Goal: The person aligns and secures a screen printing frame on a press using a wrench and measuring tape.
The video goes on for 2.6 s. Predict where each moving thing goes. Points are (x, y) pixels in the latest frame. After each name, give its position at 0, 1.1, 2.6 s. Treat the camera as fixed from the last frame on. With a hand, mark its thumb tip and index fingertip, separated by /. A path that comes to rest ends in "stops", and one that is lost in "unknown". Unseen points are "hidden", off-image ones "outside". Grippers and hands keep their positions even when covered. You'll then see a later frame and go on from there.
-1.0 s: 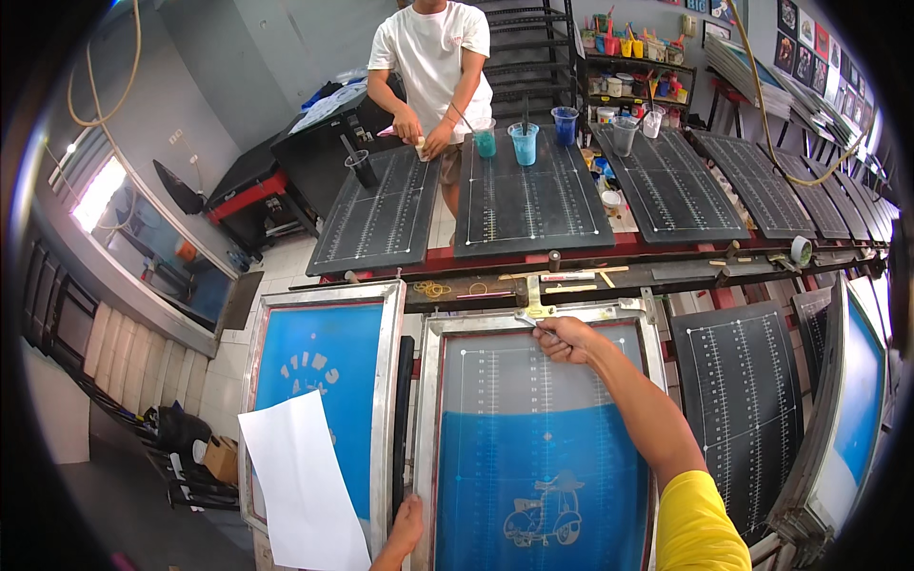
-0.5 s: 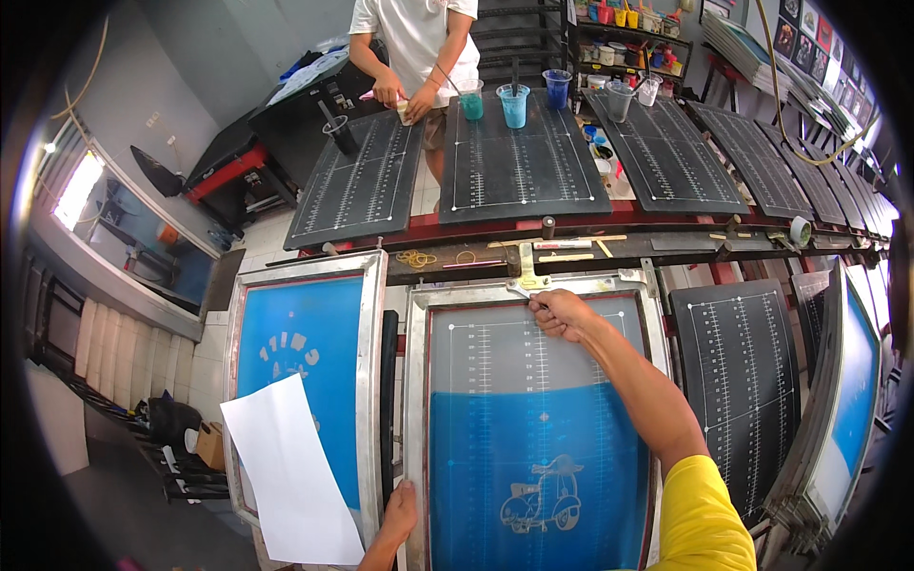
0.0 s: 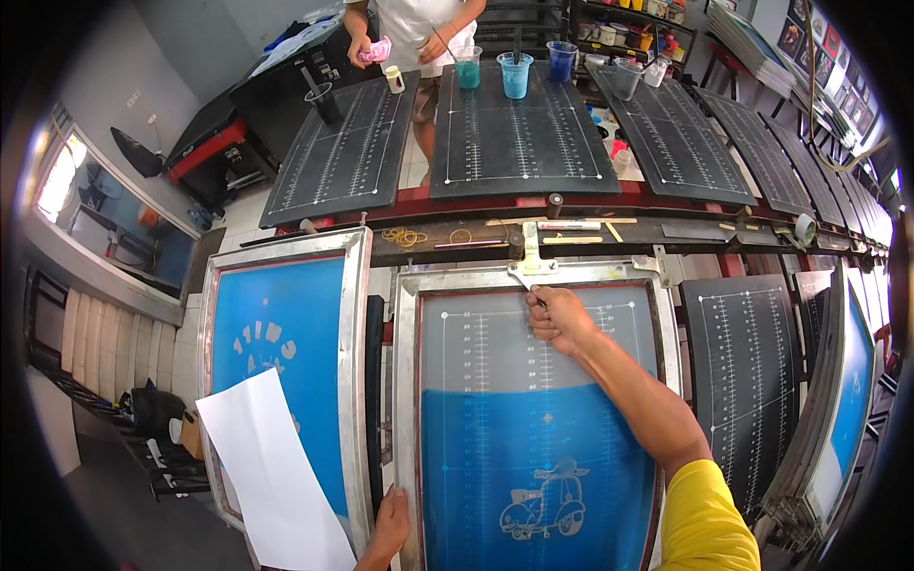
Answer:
small metal wrench: (527, 285) (723, 419) hidden
aluminum screen printing frame with blue scooter stencil: (537, 437) (537, 446) (523, 466)
left hand: (398, 490)/(408, 501) (396, 469)/(394, 458) (412, 537)/(417, 534)
right hand: (535, 289)/(535, 302) (725, 434)/(730, 429) (677, 491)/(675, 480)

